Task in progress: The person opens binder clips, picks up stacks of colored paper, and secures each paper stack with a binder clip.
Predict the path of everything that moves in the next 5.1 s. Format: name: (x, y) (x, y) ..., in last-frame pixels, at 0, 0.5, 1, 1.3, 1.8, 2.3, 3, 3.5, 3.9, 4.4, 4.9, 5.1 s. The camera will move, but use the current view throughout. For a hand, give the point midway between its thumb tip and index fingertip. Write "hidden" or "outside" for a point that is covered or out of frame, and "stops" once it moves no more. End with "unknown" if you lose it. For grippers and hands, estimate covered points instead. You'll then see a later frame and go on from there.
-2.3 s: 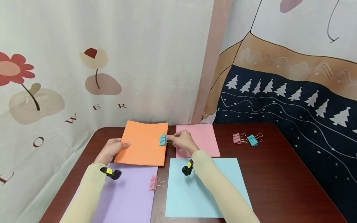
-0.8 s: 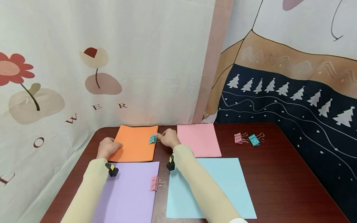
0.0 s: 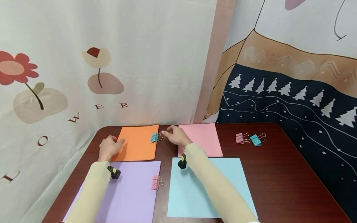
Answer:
left hand: (114, 140) (118, 135) (130, 137) (140, 140) (157, 149) (171, 163) (177, 173) (177, 172) (177, 172) (178, 171) (178, 169) (177, 165)
right hand: (160, 131) (171, 129) (186, 130) (195, 131) (210, 131) (223, 132) (239, 132) (240, 135) (239, 136) (237, 135) (239, 138) (239, 140)

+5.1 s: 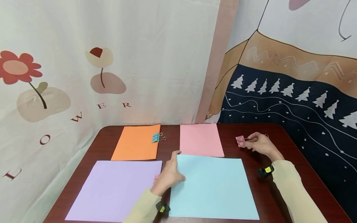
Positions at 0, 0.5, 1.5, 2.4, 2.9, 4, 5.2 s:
light blue paper stack: (211, 186) (212, 183) (204, 167) (192, 147) (188, 147) (190, 149) (197, 156)
pink binder clip: (241, 142) (242, 143) (247, 137) (242, 136) (237, 138) (230, 142) (231, 149)
left hand: (178, 165) (182, 169) (172, 153) (160, 139) (156, 139) (158, 140) (164, 144)
right hand: (240, 141) (241, 141) (250, 140) (245, 137) (239, 135) (230, 138) (230, 147)

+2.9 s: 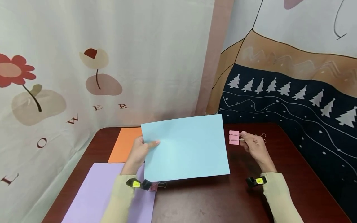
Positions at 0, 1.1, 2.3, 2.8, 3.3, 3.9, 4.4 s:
light blue paper stack: (185, 148) (188, 150) (194, 157) (199, 164) (203, 171) (209, 181) (210, 186)
pink binder clip: (234, 138) (227, 142) (229, 149) (231, 154) (235, 163) (239, 171) (240, 175)
left hand: (153, 140) (155, 141) (161, 145) (164, 150) (165, 152) (170, 161) (168, 168)
right hand: (236, 135) (228, 138) (228, 147) (230, 153) (233, 160) (236, 168) (237, 172)

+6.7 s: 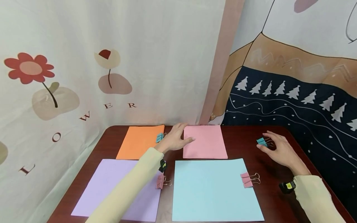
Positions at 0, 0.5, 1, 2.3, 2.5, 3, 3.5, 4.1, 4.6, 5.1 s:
pink paper stack: (205, 142) (205, 142) (205, 142) (205, 142) (205, 142) (205, 142) (205, 142) (209, 139) (210, 138) (212, 139)
teal binder clip: (262, 142) (262, 142) (262, 143) (260, 143) (261, 145) (259, 144) (257, 143) (256, 140) (252, 137) (252, 136)
left hand: (186, 131) (188, 131) (190, 134) (188, 141) stops

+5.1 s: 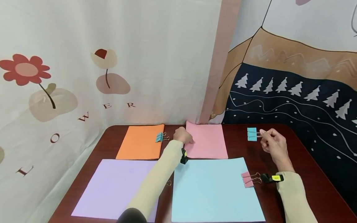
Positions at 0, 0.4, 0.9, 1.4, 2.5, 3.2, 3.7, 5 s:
pink paper stack: (205, 141) (204, 140) (202, 134) (202, 132) (203, 133) (203, 135) (205, 136) (200, 140)
teal binder clip: (252, 134) (250, 134) (249, 133) (248, 132) (242, 130) (237, 131) (233, 133) (222, 136)
left hand: (187, 139) (187, 136) (182, 130) (183, 128) (181, 129) (181, 131) (183, 133) (177, 135)
right hand: (259, 135) (257, 135) (256, 134) (255, 133) (251, 131) (245, 132) (240, 133) (226, 135)

